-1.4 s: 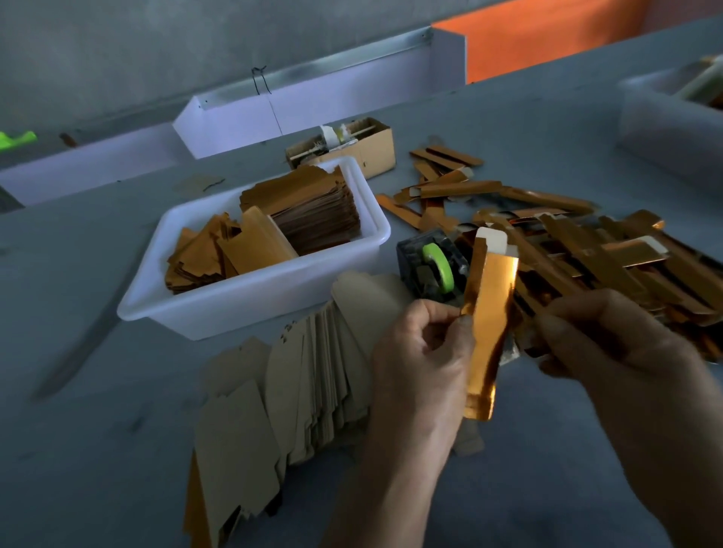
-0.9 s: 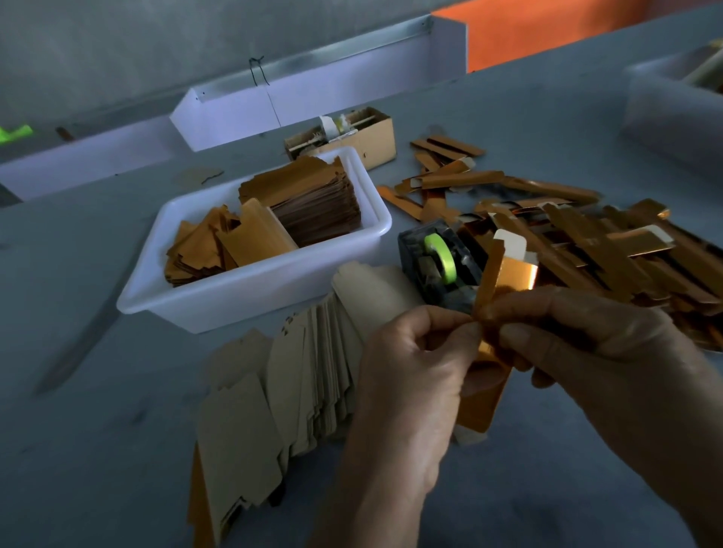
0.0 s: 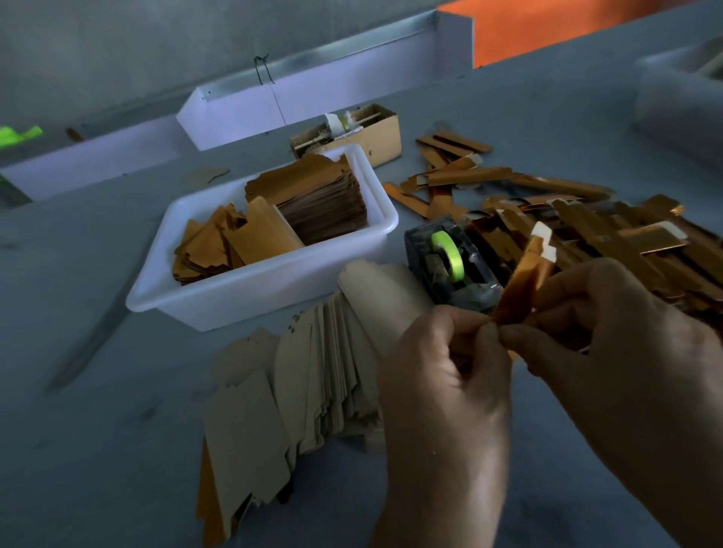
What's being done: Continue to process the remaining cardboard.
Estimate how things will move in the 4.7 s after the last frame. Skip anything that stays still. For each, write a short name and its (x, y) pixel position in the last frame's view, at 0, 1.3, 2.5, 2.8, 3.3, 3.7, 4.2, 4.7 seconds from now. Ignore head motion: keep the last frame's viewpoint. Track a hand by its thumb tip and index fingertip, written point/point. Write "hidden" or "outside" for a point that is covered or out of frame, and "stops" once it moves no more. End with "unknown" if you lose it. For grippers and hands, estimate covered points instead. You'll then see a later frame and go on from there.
gold foil cardboard carton: (517, 299) (628, 247) stops
gold foil cardboard carton: (384, 303) (399, 317) (395, 313) (390, 311) (417, 330) (413, 335) (399, 316) (440, 351)
left hand: (490, 321)/(510, 330) (438, 423)/(440, 419) (399, 318)/(373, 301) (381, 296)/(378, 295) (415, 325)/(414, 294) (430, 325)/(418, 303) (436, 330)/(433, 321) (448, 340)/(469, 337)
right hand: (474, 336)/(526, 311) (568, 292)/(551, 284) (437, 333)/(455, 368) (434, 336)/(440, 342) (446, 340)/(443, 338) (442, 356)/(442, 348) (398, 385)/(422, 351) (463, 351)/(463, 318)

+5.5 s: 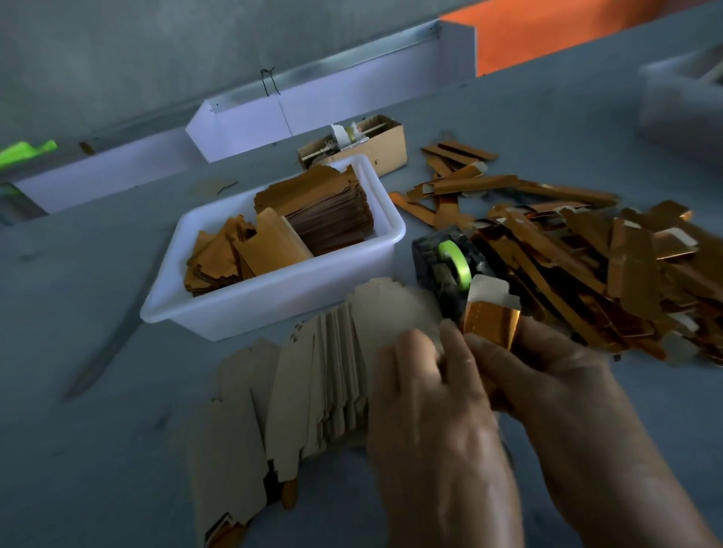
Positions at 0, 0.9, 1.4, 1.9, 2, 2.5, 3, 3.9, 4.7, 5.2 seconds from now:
gold foil cardboard carton: (490, 333) (455, 345) (464, 339) (463, 346) (464, 346) (505, 332) (503, 327) (515, 344) (525, 309) (556, 309)
left hand: (465, 387)/(459, 354) (439, 328)/(448, 331) (446, 324)/(455, 338) (445, 328)/(451, 341) (446, 327)/(453, 338) (490, 310)/(495, 315) (493, 307)/(492, 311) (534, 336)/(522, 341) (504, 327)/(518, 331) (488, 356)/(468, 328)
right hand: (458, 342)/(449, 349) (557, 282)/(541, 289) (481, 300)/(492, 309) (509, 303)/(506, 310) (511, 317)/(512, 329) (501, 328)/(504, 331) (559, 325)/(547, 320) (494, 343)/(522, 312) (508, 346)/(539, 331) (568, 282)/(543, 246)

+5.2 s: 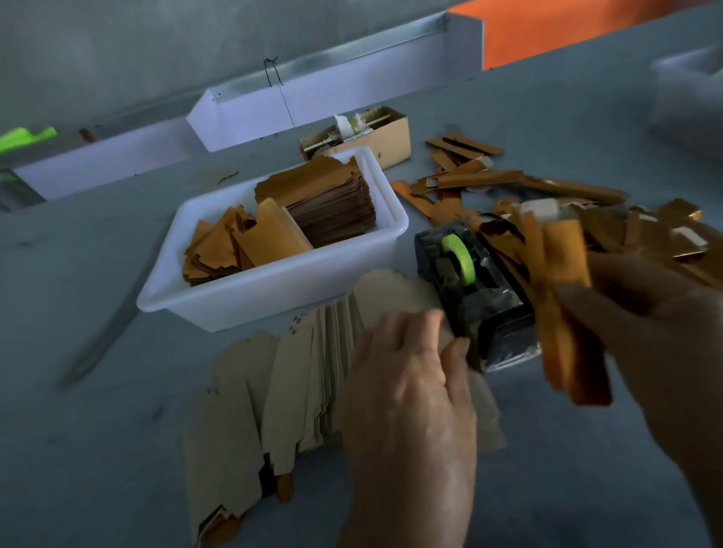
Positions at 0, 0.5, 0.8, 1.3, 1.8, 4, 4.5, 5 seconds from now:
gold foil cardboard carton: (565, 305) (602, 269) (614, 270) stops
gold foil cardboard carton: (398, 299) (414, 321) (418, 323) (413, 334) (434, 314) (490, 332) (499, 347) (452, 343)
left hand: (492, 353)/(472, 324) (471, 431)/(434, 379) (406, 385)/(415, 360) (402, 373)/(425, 368) (418, 399)/(446, 313) (483, 358)/(463, 333) (476, 349)/(477, 340) (430, 324)/(436, 333)
right hand: (579, 277)/(552, 240) (603, 269)/(608, 247) (554, 332)/(518, 338) (451, 353)/(449, 379) (460, 352)/(459, 364) (477, 347)/(456, 327) (491, 338)/(466, 334) (524, 289)/(518, 298)

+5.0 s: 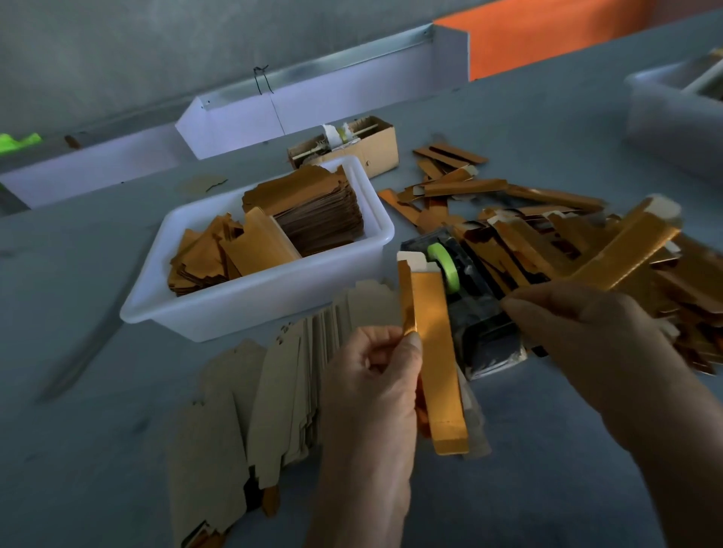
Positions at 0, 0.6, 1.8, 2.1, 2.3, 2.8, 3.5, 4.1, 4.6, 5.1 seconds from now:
gold foil cardboard carton: (625, 251) (625, 251) (625, 251) (625, 251) (625, 251) (625, 251) (625, 251) (625, 251) (625, 251) (555, 389)
gold foil cardboard carton: (434, 353) (441, 354) (499, 327) (500, 327) (494, 332) (489, 353) (497, 339) (491, 319) (592, 244) (593, 208)
gold foil cardboard carton: hidden hidden hidden hidden hidden hidden (378, 312) (378, 312) (393, 323) (395, 323)
left hand: (413, 333)/(419, 342) (428, 334)/(431, 337) (487, 297)/(488, 304) (488, 299)/(488, 304) (475, 313)/(482, 315) (486, 339)/(494, 339) (480, 337)/(499, 344) (479, 335)/(458, 300) (459, 418)/(403, 351) (390, 384)/(402, 342)
right hand: (505, 298)/(499, 306) (470, 301)/(471, 310) (504, 325)/(514, 338) (539, 342)/(539, 357) (559, 336)/(543, 324) (510, 365)/(469, 316) (473, 355)/(501, 330) (492, 360)/(487, 321) (583, 216)/(585, 222) (548, 328)/(564, 295)

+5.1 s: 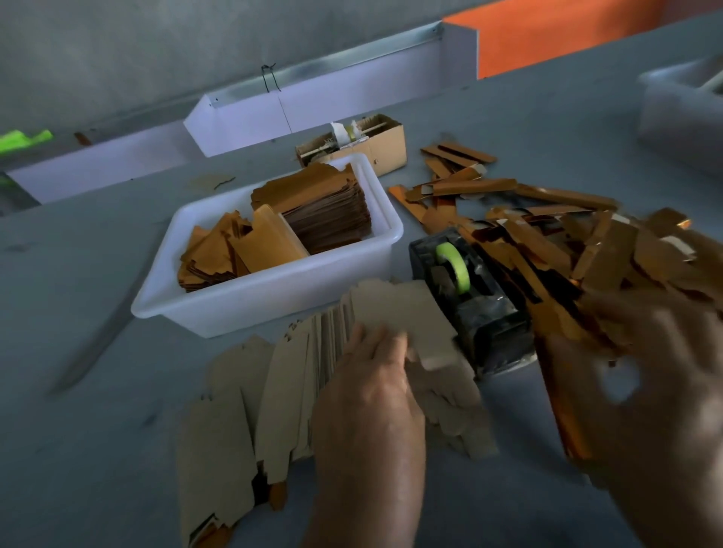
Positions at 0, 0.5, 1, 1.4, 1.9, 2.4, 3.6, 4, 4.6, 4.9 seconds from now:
gold foil cardboard carton: (567, 390) (531, 280) (549, 296) stops
gold foil cardboard carton: (404, 322) (392, 316) (424, 304) (439, 320) (430, 340) (422, 330) (498, 354) (518, 353) (458, 348) (472, 339)
left hand: (399, 382)/(411, 341) (395, 382)/(389, 347) (418, 349)/(408, 307) (380, 350)/(350, 286) (449, 345)/(430, 325) (447, 347)/(441, 339) (487, 410)/(477, 339) (491, 427)/(487, 371) (440, 325)/(451, 341) (454, 325)/(469, 337)
right hand: (560, 328)/(577, 296) (532, 329)/(539, 275) (487, 323)/(462, 314) (472, 355)/(451, 342) (477, 379)/(454, 378) (430, 393)/(457, 360) (495, 352)/(473, 338) (502, 349)/(476, 349) (557, 287)/(538, 298) (514, 297)/(504, 298)

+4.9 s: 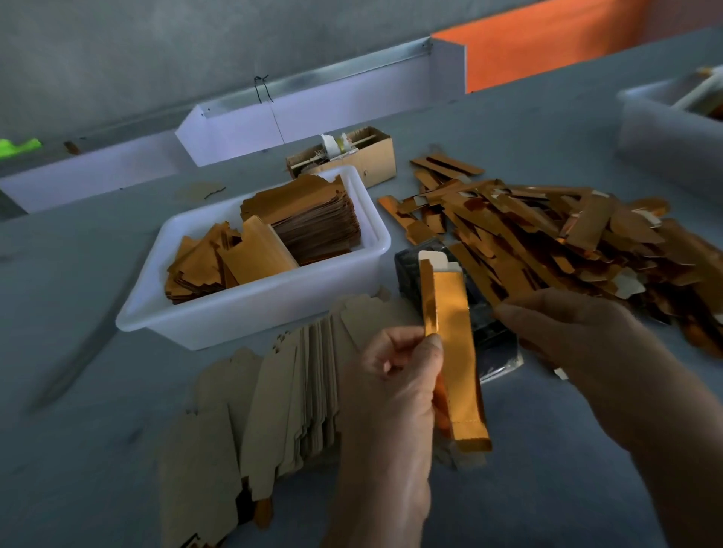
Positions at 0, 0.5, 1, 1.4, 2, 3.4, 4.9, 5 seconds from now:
gold foil cardboard carton: (454, 353) (452, 355) (463, 351) (492, 338) (484, 352) (483, 337) (556, 312) (556, 312)
gold foil cardboard carton: hidden hidden (376, 321) (376, 321) (376, 321) (376, 321) (415, 355) (404, 363)
left hand: (439, 337)/(452, 349) (435, 341)/(446, 348) (445, 337)/(454, 347) (477, 323)/(480, 328) (470, 341)/(479, 342) (467, 345)/(485, 353) (396, 363)/(400, 350) (422, 372)/(412, 340)
right hand: (497, 308)/(488, 309) (469, 314)/(468, 319) (488, 337)/(491, 346) (486, 339)/(487, 342) (548, 368)/(503, 336) (456, 368)/(513, 339) (461, 376)/(437, 354) (452, 393)/(434, 379)

